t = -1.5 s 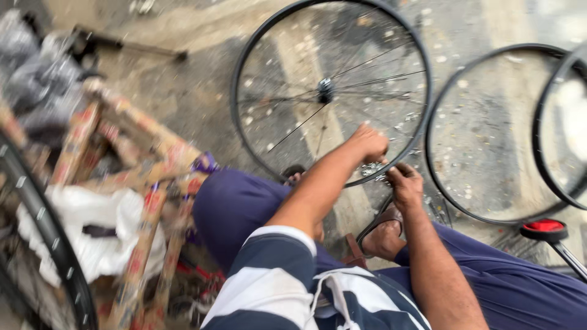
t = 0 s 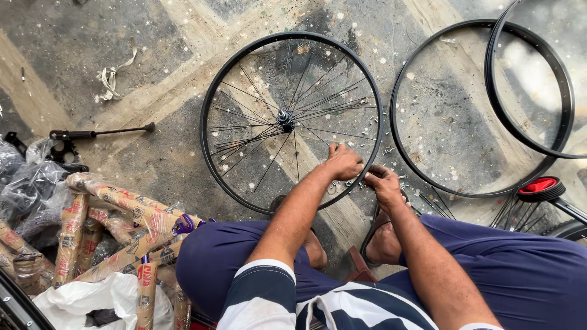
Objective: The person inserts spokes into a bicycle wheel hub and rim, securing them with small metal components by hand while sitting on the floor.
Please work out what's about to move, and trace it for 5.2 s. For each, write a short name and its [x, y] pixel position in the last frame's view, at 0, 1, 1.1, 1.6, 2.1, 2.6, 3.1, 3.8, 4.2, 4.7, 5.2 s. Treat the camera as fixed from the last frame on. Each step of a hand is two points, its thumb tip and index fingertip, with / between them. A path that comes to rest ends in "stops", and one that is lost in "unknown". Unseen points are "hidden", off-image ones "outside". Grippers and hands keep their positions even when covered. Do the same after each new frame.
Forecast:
black spoked bicycle wheel: [291, 124] [290, 126] [290, 126] [290, 126] [290, 128] [289, 128] [290, 128] [291, 129] [293, 130] [301, 134] [301, 133]
left hand: [362, 170]/[360, 166] [366, 168]/[364, 165] [366, 171]/[363, 167] [363, 169]/[360, 163] [367, 167]/[366, 163] [366, 163]/[364, 162] [364, 165]/[363, 165] [369, 167]/[366, 161] [365, 165]/[360, 160] [363, 164]/[357, 158] [369, 161]/[358, 153]
right hand: [364, 172]/[363, 166] [368, 173]/[367, 168] [368, 172]/[368, 168] [370, 171]/[369, 168] [372, 167]/[371, 164] [372, 168]/[370, 165] [371, 167]/[370, 164] [374, 163]/[372, 163] [369, 162]/[367, 163] stops

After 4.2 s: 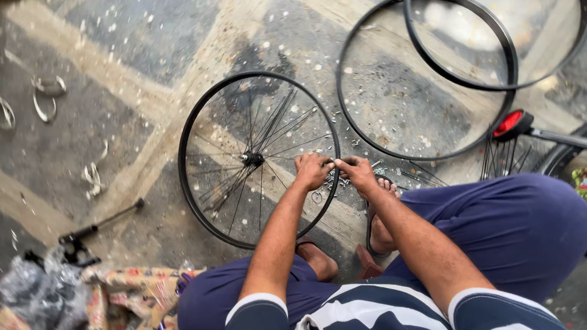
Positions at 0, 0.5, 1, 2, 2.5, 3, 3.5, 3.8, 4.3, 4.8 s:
black spoked bicycle wheel: [258, 159] [265, 161] [264, 160] [259, 142] [261, 143] [262, 142] [262, 143] [261, 152] [258, 166] [253, 168]
left hand: [334, 166]/[330, 162] [333, 166]/[328, 161] [336, 161]/[326, 157] [184, 130]/[179, 117] [184, 128]/[182, 118] [182, 151]/[182, 147] [178, 152]/[175, 147] [210, 110]/[199, 101] [326, 180]/[325, 171] [328, 182]/[326, 175]
right hand: [336, 161]/[337, 163] [335, 162]/[336, 165] [335, 163]/[336, 167] [343, 151]/[346, 152] [342, 151]/[345, 151] [342, 148]/[346, 148] [343, 151]/[347, 151] [341, 153]/[343, 159] [332, 169]/[333, 171] [326, 176]/[329, 181]

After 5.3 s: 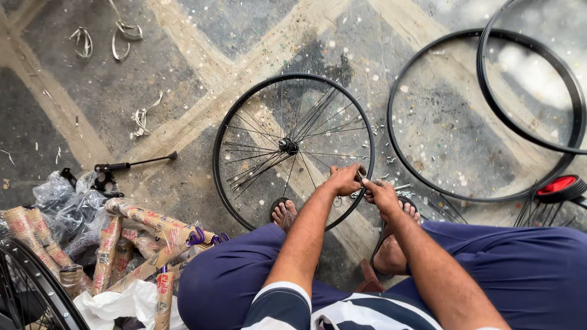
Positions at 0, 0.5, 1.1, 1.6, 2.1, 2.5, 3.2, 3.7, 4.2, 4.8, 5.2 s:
left hand: [364, 183]/[365, 171] [364, 188]/[365, 176] [363, 187]/[366, 176] [332, 158]/[319, 153] [312, 168]/[306, 168] [324, 148]/[309, 127] [282, 163]/[269, 156] [279, 162]/[267, 163] [267, 170]/[260, 158] [349, 195]/[340, 193] [362, 182]/[364, 184]
right hand: [361, 178]/[363, 185] [366, 183]/[368, 190] [368, 184]/[369, 190] [377, 177]/[378, 182] [368, 177]/[371, 182] [364, 181]/[368, 187] [366, 178]/[370, 183] [363, 184]/[367, 187] [360, 182]/[364, 187] [374, 181]/[368, 184] [394, 185]/[391, 176]

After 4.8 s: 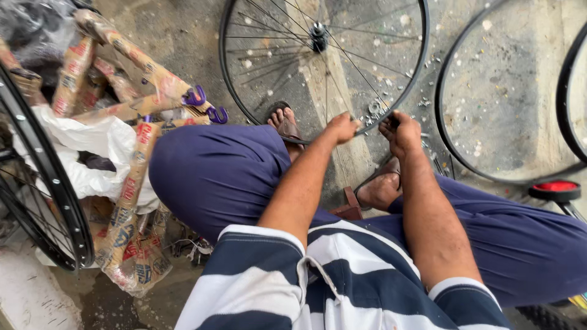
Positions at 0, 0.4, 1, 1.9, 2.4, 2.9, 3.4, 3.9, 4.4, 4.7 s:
black spoked bicycle wheel: [322, 39] [324, 41] [323, 49] [323, 52] [324, 43] [326, 35] [322, 38] stops
left hand: [365, 115]/[354, 111] [387, 105]/[387, 109] [395, 105]/[393, 111] [399, 110]/[393, 116] [398, 106]/[396, 112] [402, 100]/[397, 106] [396, 99]/[393, 104] [389, 98]/[384, 104] [386, 98]/[372, 106] [385, 97]/[375, 91]
right hand: [396, 111]/[389, 113] [419, 121]/[421, 111] [407, 126]/[408, 119] [399, 123]/[407, 118] [398, 120]/[401, 115] [396, 114]/[401, 108] [391, 113]/[395, 108] [386, 112]/[390, 108] stops

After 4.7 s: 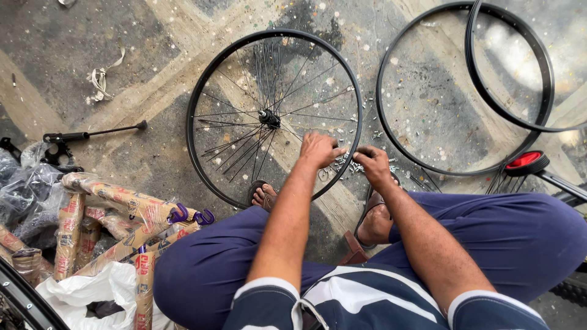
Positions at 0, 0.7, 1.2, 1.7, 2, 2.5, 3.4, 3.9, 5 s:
black spoked bicycle wheel: [272, 121] [273, 129] [273, 132] [273, 133] [273, 132] [273, 132] [286, 134] [289, 139] [281, 136]
left hand: [346, 148]/[336, 145] [354, 158]/[353, 154] [354, 161]/[353, 155] [354, 157]/[353, 155] [354, 159]/[352, 155] [345, 156]/[344, 156] [360, 151]/[360, 154] [370, 146]/[369, 147] [366, 147]/[365, 149]
right hand: [353, 155]/[353, 153] [360, 152]/[360, 154] [364, 150]/[361, 158] [364, 148]/[361, 157] [363, 148]/[361, 158] [362, 150]/[363, 150] [367, 156]/[364, 146] [392, 147]/[390, 144] [369, 159]/[376, 154]

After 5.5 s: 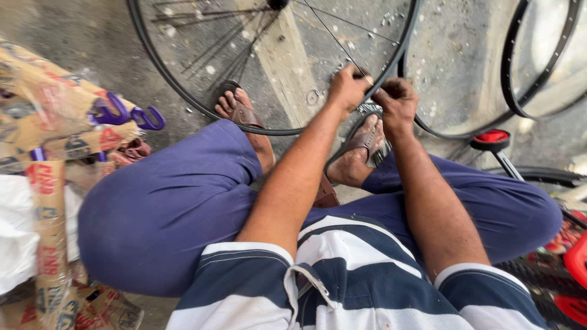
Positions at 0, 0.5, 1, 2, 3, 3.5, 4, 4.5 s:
black spoked bicycle wheel: [275, 9] outside outside outside outside stops
left hand: [371, 79]/[368, 75] [377, 65]/[362, 62] [376, 56]/[359, 52] [359, 77]/[361, 76] outside outside outside outside
right hand: [375, 91]/[382, 86] [373, 82]/[376, 75] [370, 82]/[375, 75] [368, 85]/[375, 75] [373, 82]/[364, 76] [372, 88]/[365, 83] stops

